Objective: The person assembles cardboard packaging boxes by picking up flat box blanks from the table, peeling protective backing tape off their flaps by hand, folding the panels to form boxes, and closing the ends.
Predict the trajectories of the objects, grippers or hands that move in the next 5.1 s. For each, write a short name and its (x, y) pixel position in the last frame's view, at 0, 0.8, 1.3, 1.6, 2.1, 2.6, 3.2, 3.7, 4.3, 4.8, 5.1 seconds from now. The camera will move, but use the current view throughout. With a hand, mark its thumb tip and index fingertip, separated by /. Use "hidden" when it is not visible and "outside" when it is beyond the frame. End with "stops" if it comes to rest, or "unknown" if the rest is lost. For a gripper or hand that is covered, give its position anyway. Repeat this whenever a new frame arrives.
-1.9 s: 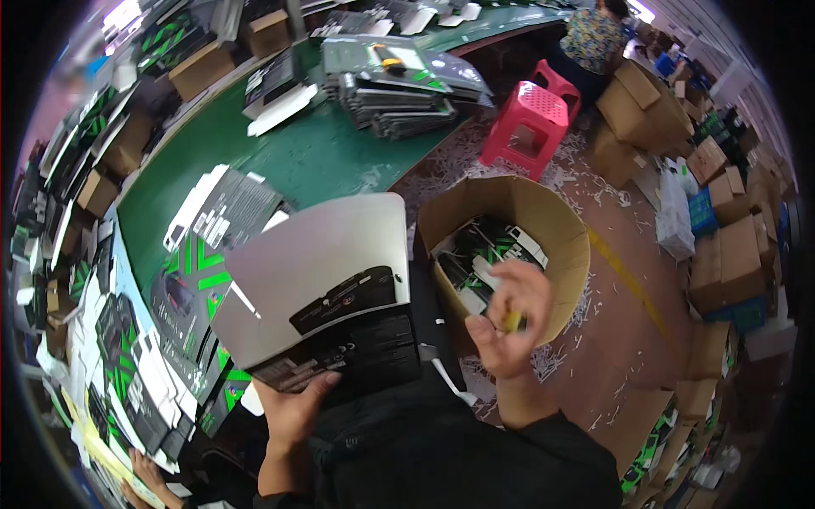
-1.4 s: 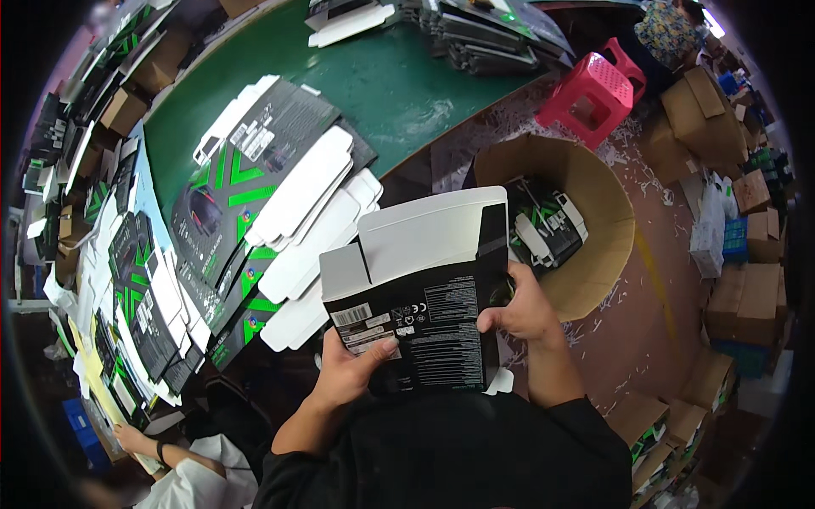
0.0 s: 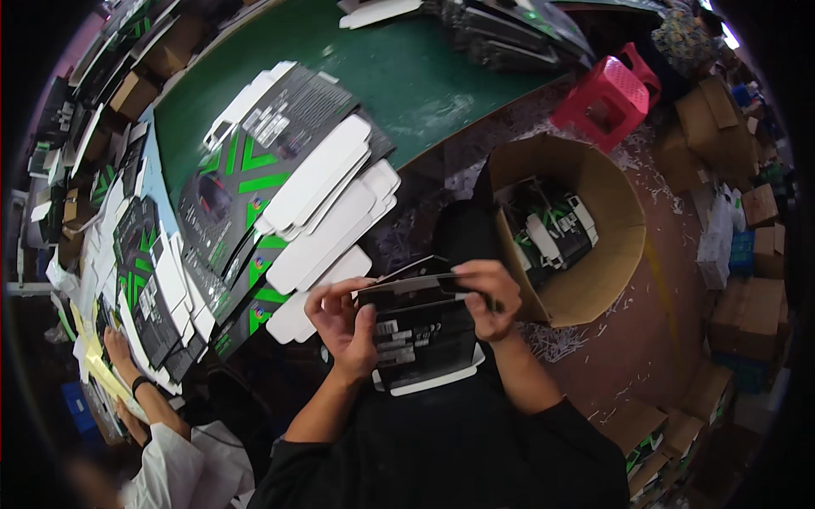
black and green mouse box: (420, 328) (434, 335) (436, 340) (429, 339) (423, 339) (302, 11) stops
black and green mouse box: (261, 159) (261, 159) (261, 159) (261, 159) (261, 159) (261, 159) (261, 159) (261, 159) (265, 158) (243, 154) (236, 129)
small yellow utility knife: (494, 304) (484, 297) (498, 313) (482, 317) (512, 312) (536, 292) (482, 285) (397, 80) hidden hidden hidden
left hand: (368, 308)/(345, 285) (349, 329)/(375, 314) (385, 350)/(384, 327) (377, 344)/(382, 326) (404, 370)/(339, 302) (228, 99)/(192, 109) (315, 62)/(304, 57) (292, 86)/(276, 78) (236, 215)/(196, 178) (198, 186)/(169, 160) (162, 178)/(141, 151)
right hand: (465, 296)/(464, 280) (454, 296)/(439, 288) (482, 316)/(449, 305) (466, 323)/(442, 308) (500, 305)/(490, 287) (555, 264)/(530, 260) (458, 297)/(467, 282) (383, 84)/(395, 73) (379, 26)/(377, 45) (432, 160)/(432, 164) (388, 163)/(394, 136)

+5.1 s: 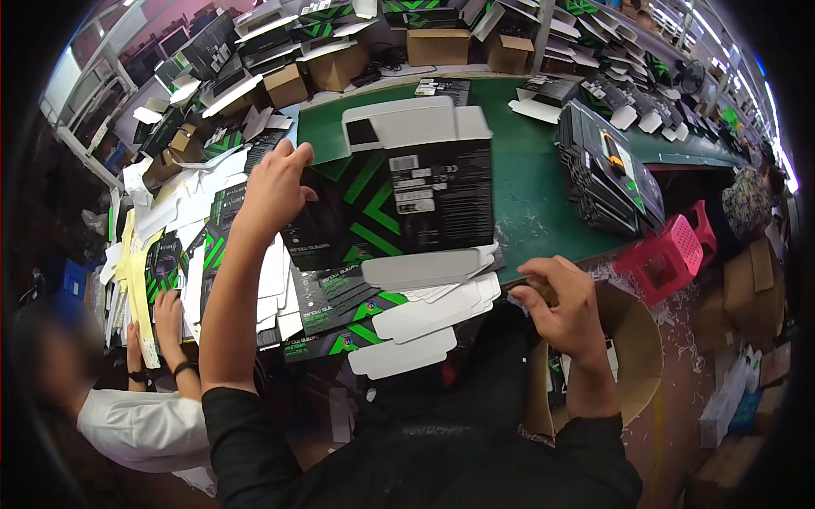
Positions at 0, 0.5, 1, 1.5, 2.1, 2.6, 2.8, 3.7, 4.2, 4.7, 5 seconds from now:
black and green mouse box: (395, 197) (427, 284) (441, 369) (467, 399) (467, 342) (436, 346) (429, 351) (439, 336) (440, 338) (462, 338) (512, 388)
small yellow utility knife: hidden hidden hidden hidden hidden (589, 322) (588, 329) (582, 352) hidden hidden hidden
white tape backing strip: hidden hidden hidden hidden hidden hidden hidden (564, 336) (570, 338) (595, 371) (646, 380)
left hand: (310, 195)/(304, 162) (360, 239)/(386, 223) (445, 348)/(440, 330) (481, 380)/(483, 367) (394, 262)/(408, 271) (482, 369)/(473, 386) (483, 382)/(474, 394) (488, 387)/(479, 396) (482, 382)/(473, 382) (405, 257)/(410, 263) (515, 328)/(490, 323)
right hand: (515, 290)/(526, 275) (532, 312)/(544, 297) (572, 381)/(574, 365) (521, 373)/(547, 374) (623, 366)/(630, 368) (577, 296)/(590, 306) (541, 340)/(574, 347) (571, 330)/(582, 341) (545, 350)/(567, 361) (574, 388)/(605, 373) (537, 369)/(563, 346)

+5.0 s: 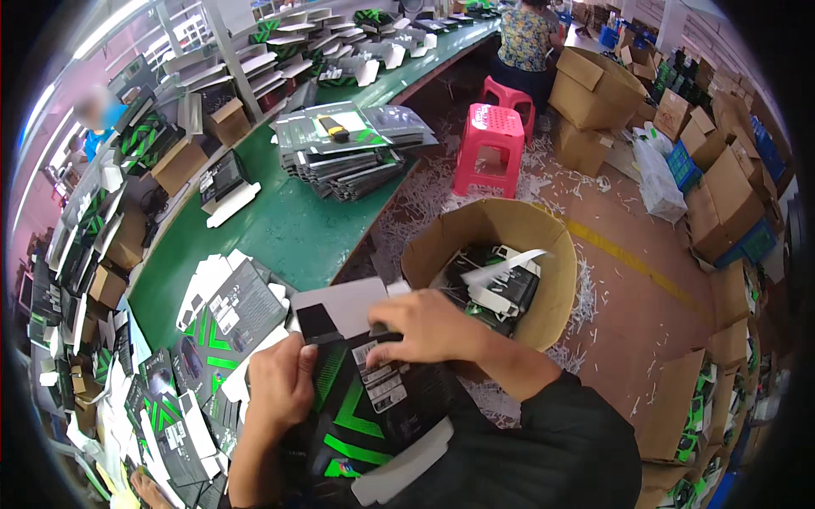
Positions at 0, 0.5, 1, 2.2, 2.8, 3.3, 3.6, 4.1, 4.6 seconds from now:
black and green mouse box: (369, 388) (353, 338) (374, 372) (398, 384) (407, 407) stops
small yellow utility knife: hidden hidden hidden hidden (430, 346) (431, 347) (433, 350) (439, 362) (452, 355)
left hand: (311, 347)/(297, 358) (368, 418)/(345, 385) (351, 408)/(341, 391) (374, 404)/(332, 365) (356, 385)/(354, 379) (356, 392)/(365, 384) (361, 395)/(362, 388) (370, 396)/(355, 388) (383, 412)/(354, 389)
right hand: (373, 357)/(382, 319) (351, 386)/(365, 360) (421, 371)/(399, 348) (414, 374)/(412, 339) (407, 352)/(409, 342) (407, 360)/(402, 354) (408, 364)/(403, 361) (413, 375)/(408, 368) (428, 353)/(428, 358)

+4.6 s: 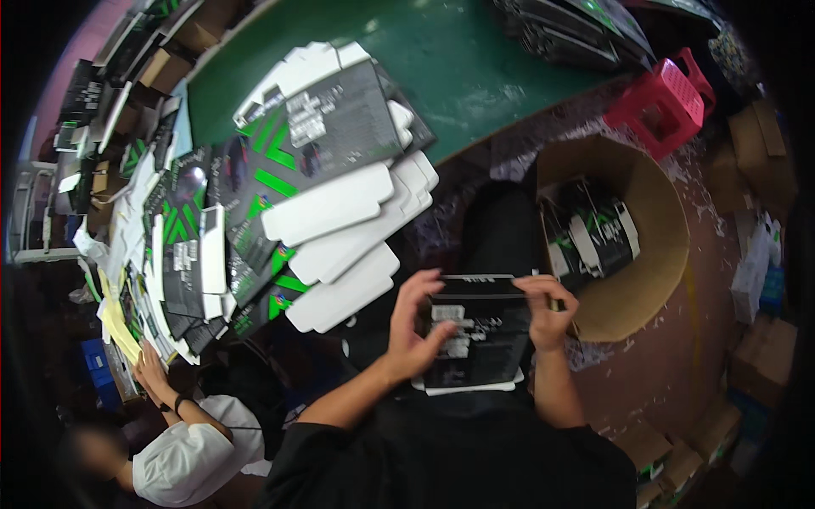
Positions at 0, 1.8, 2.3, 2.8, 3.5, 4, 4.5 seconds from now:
black and green mouse box: (474, 333) (338, 1) stops
black and green mouse box: (293, 146) (300, 145) (349, 296) (388, 348) (394, 354) (400, 361) (406, 367)
left hand: (451, 325)/(435, 281) (237, 172)/(173, 124) (360, 290)/(348, 149) (410, 322)/(439, 180) (415, 323)/(454, 166) (425, 327)/(477, 171) (433, 338)/(494, 181)
right hand: (535, 285)/(529, 288) (346, 27)/(341, 21) (467, 252)/(461, 234) (428, 273)/(435, 261) (450, 257)/(446, 253) (468, 267)/(467, 263) (463, 307)/(469, 301)

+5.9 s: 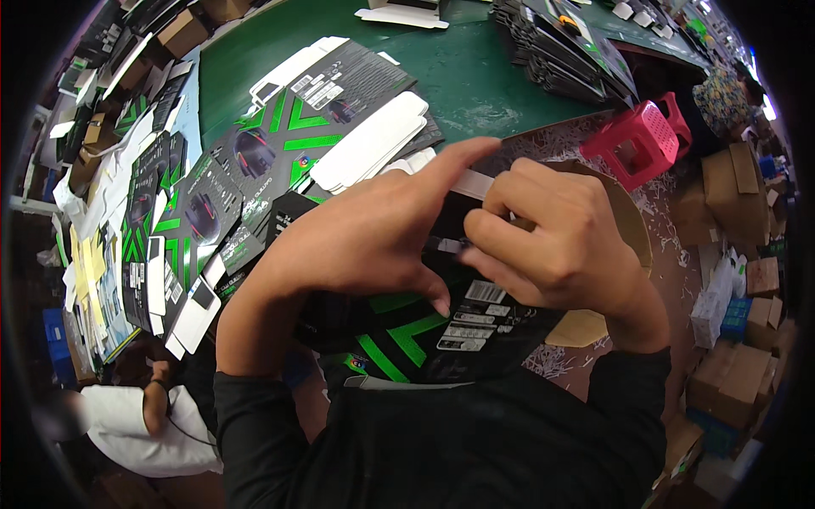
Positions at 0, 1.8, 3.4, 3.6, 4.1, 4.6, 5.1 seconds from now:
black and green mouse box: (427, 312) (373, 287) (360, 252) (363, 252) (370, 252) (378, 253) (345, 245)
small yellow utility knife: (516, 224) (549, 153) (552, 218) (576, 225) (580, 232) (567, 227) hidden
white tape backing strip: hidden hidden hidden hidden hidden (530, 225) (481, 238)
right hand: (486, 245)/(492, 235) (512, 117)/(537, 123) (528, 191)/(542, 199) (547, 197)/(561, 205) (553, 204)/(568, 211) (542, 200)/(560, 208) (497, 251)/(516, 253)

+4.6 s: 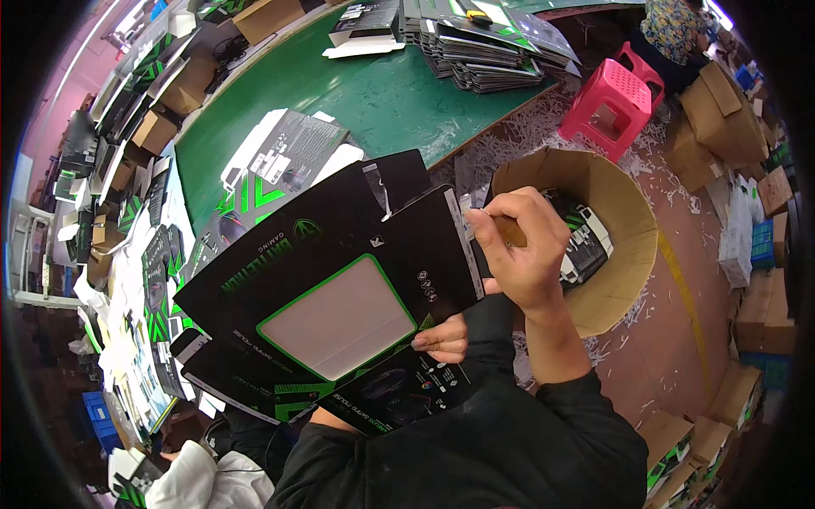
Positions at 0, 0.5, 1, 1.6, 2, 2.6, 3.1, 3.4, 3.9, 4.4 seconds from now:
black and green mouse box: (329, 299) (324, 295) (402, 275) (413, 265) (396, 278) (411, 304) (428, 307) (445, 286) (452, 309) (442, 337)
small yellow utility knife: (506, 230) hidden hidden hidden hidden hidden hidden hidden hidden (513, 316)
white tape backing strip: (466, 239) (418, 266) hidden hidden hidden hidden hidden hidden hidden hidden
right hand: (473, 212)/(492, 214) (441, 273)/(458, 271) (542, 253)/(576, 209) (397, 339)/(421, 311) (463, 271)/(443, 245) (445, 314)/(441, 303) (467, 312)/(483, 271) (477, 319)/(521, 249) (490, 314)/(509, 259) (489, 326)/(505, 282)

